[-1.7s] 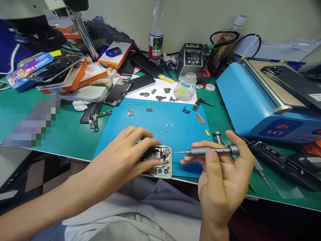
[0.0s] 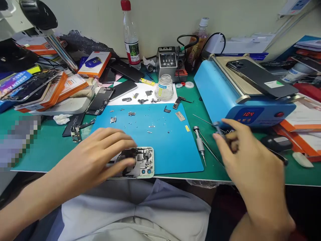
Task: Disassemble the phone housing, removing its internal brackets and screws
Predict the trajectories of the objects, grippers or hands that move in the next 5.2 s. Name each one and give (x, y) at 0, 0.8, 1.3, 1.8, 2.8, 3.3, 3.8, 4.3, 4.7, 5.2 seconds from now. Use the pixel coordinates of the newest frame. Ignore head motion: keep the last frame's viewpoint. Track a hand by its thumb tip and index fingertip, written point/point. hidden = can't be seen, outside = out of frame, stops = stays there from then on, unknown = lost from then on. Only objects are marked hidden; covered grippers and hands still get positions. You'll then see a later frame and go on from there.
opened pale green phone housing: (130, 163) (111, 154) (128, 158) (129, 158) (129, 158) (127, 157) stops
gray precision screwdriver: (222, 134) hidden hidden (229, 144) stops
gray precision screwdriver: hidden (211, 131) (172, 138) (159, 139) (151, 141) (158, 139) (159, 141) (156, 142) (154, 143) (147, 144)
round wireless charging coil with black flex cable: (127, 159) (113, 156) (123, 157) hidden hidden hidden hidden hidden hidden hidden
left hand: (132, 160)/(135, 150) (99, 164)/(95, 125) (123, 175)/(130, 152) (138, 168)/(145, 154) (138, 167)/(143, 155) (145, 154)/(146, 151) (142, 152)/(141, 155) (142, 151)/(141, 154) (142, 150)/(141, 153) (139, 150)/(141, 152)
right hand: (216, 135)/(221, 123) (210, 132)/(211, 132) (163, 137)/(184, 111) (151, 141)/(156, 123) (152, 146)/(147, 123) (150, 141)/(158, 121) (154, 144)/(159, 124) (151, 145)/(155, 126) (150, 146)/(153, 126) (152, 148)/(147, 127)

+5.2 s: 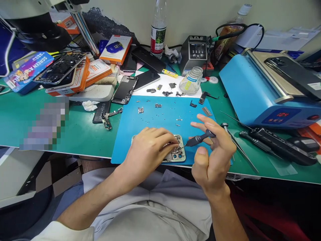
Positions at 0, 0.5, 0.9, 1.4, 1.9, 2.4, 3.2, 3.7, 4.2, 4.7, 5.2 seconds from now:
opened pale green phone housing: (159, 149) (160, 149) (157, 154) (157, 154) (157, 154) (157, 154) (157, 154) (165, 140) (175, 141) (168, 136) (176, 141)
gray precision screwdriver: (198, 139) (209, 138) (267, 159) (290, 158) (257, 146) hidden hidden (257, 147) stops
gray precision screwdriver with silver cap: (225, 128) (225, 128) (225, 128) (225, 128) (225, 128) (225, 128) (245, 141) (201, 129) (192, 128) (187, 128) (189, 130)
round wireless charging coil with black flex cable: hidden hidden (161, 155) (161, 155) (161, 155) (161, 155) (161, 155) (171, 144) (171, 141) (171, 139) (181, 145)
left hand: (176, 143)/(176, 145) (182, 145)/(182, 146) (200, 122)/(197, 124) (204, 122)/(204, 128) (203, 129)/(202, 128) (211, 119)/(208, 120) (148, 172)/(148, 145) (162, 151)/(158, 105) (177, 161)/(179, 111) (175, 159)/(184, 120) (180, 168)/(185, 110)
right hand: (195, 143)/(206, 122) (201, 141)/(226, 123) (277, 155)/outside (299, 146)/outside (253, 143)/(248, 131) (250, 145)/(239, 135) (247, 142)/(236, 140) (192, 136)/(212, 115) (182, 137)/(196, 117) (180, 137)/(190, 117) (182, 139)/(192, 123)

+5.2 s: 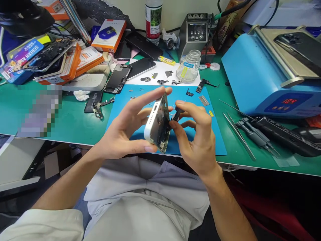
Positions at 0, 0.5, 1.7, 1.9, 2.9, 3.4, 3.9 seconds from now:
opened pale green phone housing: (158, 124) (158, 123) (142, 133) (148, 138) (152, 141) (152, 141) (153, 139)
gray precision screwdriver with silver cap: (177, 114) (176, 114) (205, 113) (218, 119) (261, 132) (264, 126) (252, 123)
long metal tweezers: (240, 136) (240, 136) (240, 136) (240, 136) (240, 136) (240, 136) (230, 128)
round wireless charging coil with black flex cable: (161, 127) (161, 126) (148, 133) (149, 137) (152, 139) stops
left hand: (157, 150)/(165, 86) (159, 145)/(165, 85) (138, 148)/(133, 108) (140, 149)/(143, 119) (198, 108)/(194, 112) (169, 103)/(168, 103) (160, 147)/(157, 131)
right hand: (172, 126)/(177, 105) (179, 126)/(178, 103) (200, 115)/(225, 91) (213, 120)/(245, 91) (264, 130)/(307, 113) (244, 127)/(260, 107) (238, 133)/(239, 133)

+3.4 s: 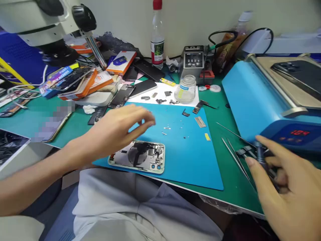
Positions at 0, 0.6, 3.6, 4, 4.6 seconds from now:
gray precision screwdriver with silver cap: (262, 157) (247, 151) stops
long metal tweezers: (238, 163) (224, 155) hidden (241, 231) (157, 197)
left hand: (153, 123)/(154, 123) (143, 167)/(144, 149) outside/(173, 231) (124, 168)/(129, 166) (148, 152)/(144, 150)
right hand: (238, 156)/(253, 134) (230, 161)/(235, 162) unknown

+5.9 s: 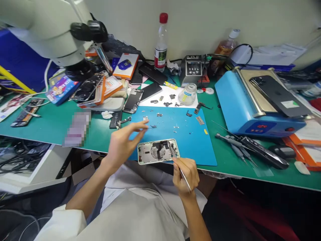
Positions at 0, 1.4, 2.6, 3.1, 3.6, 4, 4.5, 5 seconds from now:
long metal tweezers: (182, 172) (200, 135) (221, 149) (210, 147) (194, 130) (192, 133) (195, 134) (194, 137)
small silver metal bracket: (145, 125) (134, 129) stops
small black phone component: hidden (183, 138) (143, 137) (142, 134) (141, 131) stops
left hand: (145, 130)/(147, 128) (146, 154)/(144, 152) (140, 136)/(146, 135) (161, 158)/(157, 136) (165, 161)/(167, 140) stops
right hand: (168, 168)/(173, 160) (185, 135)/(193, 133) (228, 147)/(209, 139) (215, 140)/(202, 146) (191, 129)/(186, 134) (193, 131)/(188, 130) (185, 134)/(175, 137) (182, 137)/(174, 141)

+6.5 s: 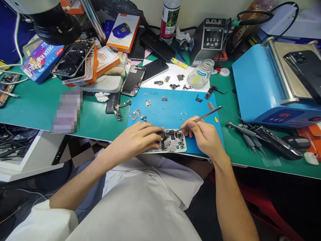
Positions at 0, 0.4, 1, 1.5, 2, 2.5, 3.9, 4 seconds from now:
long metal tweezers: (202, 118) (210, 117) (184, 149) (182, 140) (204, 140) (203, 138) (190, 150) (189, 149)
round wireless charging coil with black flex cable: (164, 140) (163, 140) (163, 141) (163, 139) (161, 138) (111, 127) (97, 125) (97, 125)
left hand: (161, 145)/(159, 140) (159, 145)/(160, 139) (152, 143)/(159, 139) (160, 146)/(161, 137) (153, 139)/(161, 138) (101, 129)/(104, 125) (169, 133)/(169, 126) (172, 132)/(173, 127)
right hand: (188, 121)/(181, 130) (200, 119)/(189, 128) (173, 152)/(171, 154) (171, 144)/(172, 143) (196, 134)/(197, 133) (191, 136)/(192, 130) (183, 143)/(186, 135) (179, 144)/(183, 138)

